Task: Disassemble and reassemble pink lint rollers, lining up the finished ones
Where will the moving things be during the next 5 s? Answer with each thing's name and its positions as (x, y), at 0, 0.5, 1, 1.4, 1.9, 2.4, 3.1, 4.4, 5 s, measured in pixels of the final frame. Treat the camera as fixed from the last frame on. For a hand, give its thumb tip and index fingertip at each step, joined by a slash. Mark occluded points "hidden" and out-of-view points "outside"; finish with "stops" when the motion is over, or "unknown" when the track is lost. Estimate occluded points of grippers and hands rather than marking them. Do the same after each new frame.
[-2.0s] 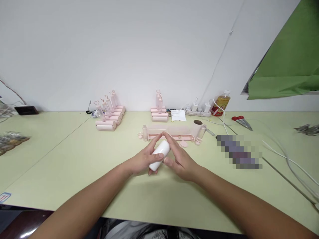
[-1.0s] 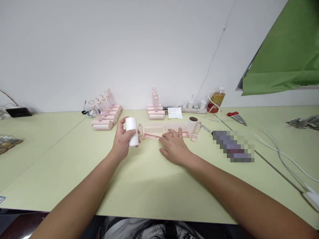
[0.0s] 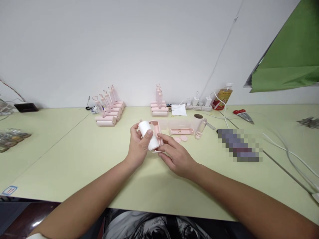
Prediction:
white lint roll: (149, 135) (155, 139) (157, 140) (163, 148) (159, 152) (158, 157) (156, 161) (161, 151) (165, 139)
pink roller housing: (157, 135) (163, 139) (165, 142) (171, 151) (163, 159) (159, 166) (159, 170) (168, 156) (165, 149)
left hand: (152, 130)/(143, 125) (162, 138)/(153, 125) (166, 151)/(155, 126) (168, 163)/(169, 134) (156, 165)/(170, 143) (152, 172)/(169, 148) (149, 175)/(168, 153) (165, 167)/(166, 135) (155, 140)/(159, 131)
right hand: (162, 153)/(157, 152) (160, 157)/(162, 134) (160, 156)/(163, 130) (169, 141)/(165, 133) (167, 155)/(160, 138) (169, 160)/(162, 153) (168, 166)/(162, 156) (166, 153)/(162, 142) (176, 134)/(170, 134)

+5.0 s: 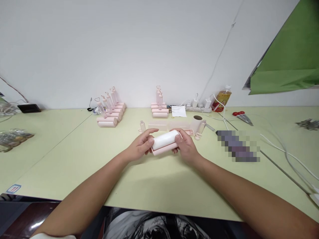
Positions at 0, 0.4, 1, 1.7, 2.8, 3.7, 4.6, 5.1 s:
white lint roll: (165, 139) (164, 133) (163, 140) (162, 142) (161, 150) (172, 172) stops
pink roller housing: (165, 149) (166, 141) (166, 147) (166, 149) (167, 152) (181, 178) stops
clear pink roller handle: (143, 127) (143, 127) (143, 127) (143, 127) (142, 128) (161, 144) (160, 145) (159, 149)
left hand: (156, 141)/(159, 132) (158, 142)/(155, 132) (145, 129)/(141, 122) (135, 124)/(131, 116) (145, 132)/(143, 132) (160, 150)/(158, 146) (151, 128)/(149, 141) (154, 133)/(150, 144)
right hand: (175, 134)/(170, 135) (168, 142)/(166, 139) (166, 146)/(163, 146) (164, 149)/(163, 149) (164, 148)/(171, 153) (163, 148)/(163, 143) (164, 151)/(166, 149) (161, 155)/(160, 148)

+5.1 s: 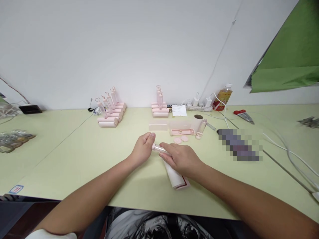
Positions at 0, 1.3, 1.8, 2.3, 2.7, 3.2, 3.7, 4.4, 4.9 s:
white lint roll: (174, 173) (174, 173) (172, 170) (172, 149) (182, 142) (180, 145) (177, 149) (176, 151) (172, 135)
pink roller housing: (184, 181) (184, 181) (182, 185) (168, 146) (175, 144) (173, 147) (170, 150) (169, 153) (163, 139)
clear pink roller handle: (159, 149) (160, 141) (156, 139) (153, 136) (159, 144) (160, 147) (159, 150) (161, 152) (157, 142)
left hand: (155, 133)/(151, 143) (153, 136)/(153, 142) (155, 142)/(154, 141) (153, 141)/(150, 141) (160, 148)/(159, 149) (162, 152)/(161, 150) (162, 155)/(160, 151) (166, 157)/(160, 154) (162, 146)/(160, 142)
right hand: (162, 154)/(161, 148) (168, 140)/(166, 139) (161, 173)/(163, 139) (174, 155)/(165, 138) (176, 134)/(173, 130) (173, 137)/(170, 131) (170, 140)/(169, 136) (169, 142)/(169, 137) (164, 129)/(163, 126)

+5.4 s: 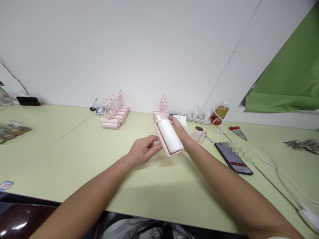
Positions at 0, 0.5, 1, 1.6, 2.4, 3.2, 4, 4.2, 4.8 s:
white lint roll: (170, 136) (173, 147) (173, 148) hidden hidden hidden hidden hidden hidden
pink roller housing: (162, 141) (168, 149) (168, 151) (173, 157) (149, 132) (149, 112) stops
clear pink roller handle: (156, 143) (160, 149) (159, 150) (161, 160) (144, 112) (146, 100) (149, 101) stops
translucent pink roller cover: (171, 137) (184, 142) (181, 145) (178, 153) (151, 129) (149, 114) stops
white lint roll: (197, 134) (197, 134) (197, 134) (197, 134) (197, 134) (197, 134) (197, 134) (197, 134) (189, 116)
left hand: (161, 147)/(160, 141) (163, 153)/(162, 150) (164, 153)/(161, 152) (163, 160)/(165, 151) (148, 122)/(144, 122) (148, 108)/(145, 107) (164, 113)/(165, 112) (190, 126)/(192, 124) (185, 113)/(182, 115)

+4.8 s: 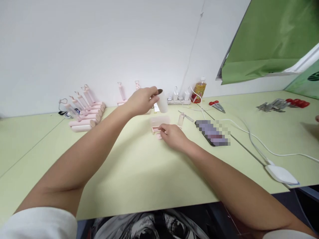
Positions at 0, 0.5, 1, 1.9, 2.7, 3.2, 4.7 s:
white lint roll: (161, 101) (143, 146) (149, 147) (149, 153) (151, 150) (148, 148) (139, 146)
round pink end cap: (159, 137) hidden hidden (150, 139) (149, 143) (144, 140) (143, 136)
left hand: (157, 99)/(156, 101) (142, 143)/(138, 142) (149, 153)/(147, 137) (152, 156)/(148, 140) (154, 155)/(150, 136) (150, 152)/(144, 133) (143, 146)/(141, 131)
right hand: (162, 132)/(159, 133) (158, 139)/(155, 135) (157, 146)/(156, 143) (153, 140)/(143, 135) (152, 148)/(142, 138) (150, 148)/(140, 140) (153, 140)/(154, 126)

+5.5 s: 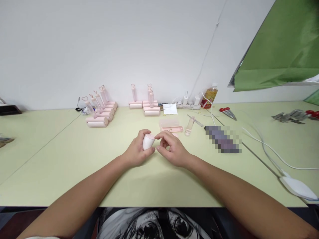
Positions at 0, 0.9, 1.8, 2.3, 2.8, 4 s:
white lint roll: (148, 143) (148, 144) (138, 138) (140, 140) (145, 132) (156, 144)
round pink end cap: (150, 137) (149, 138) (138, 132) (135, 132) hidden hidden
round pink end cap: (175, 135) (175, 135) (175, 135) hidden hidden (165, 136)
left hand: (154, 148)/(150, 134) (154, 150)/(152, 135) (145, 134)/(138, 126) (144, 132)/(138, 133) (144, 144)/(144, 130) (154, 154)/(156, 142)
right hand: (158, 147)/(155, 140) (155, 154)/(150, 141) (192, 116)/(190, 115) (172, 135)/(171, 135) (171, 141)/(170, 139) (165, 134)/(158, 126)

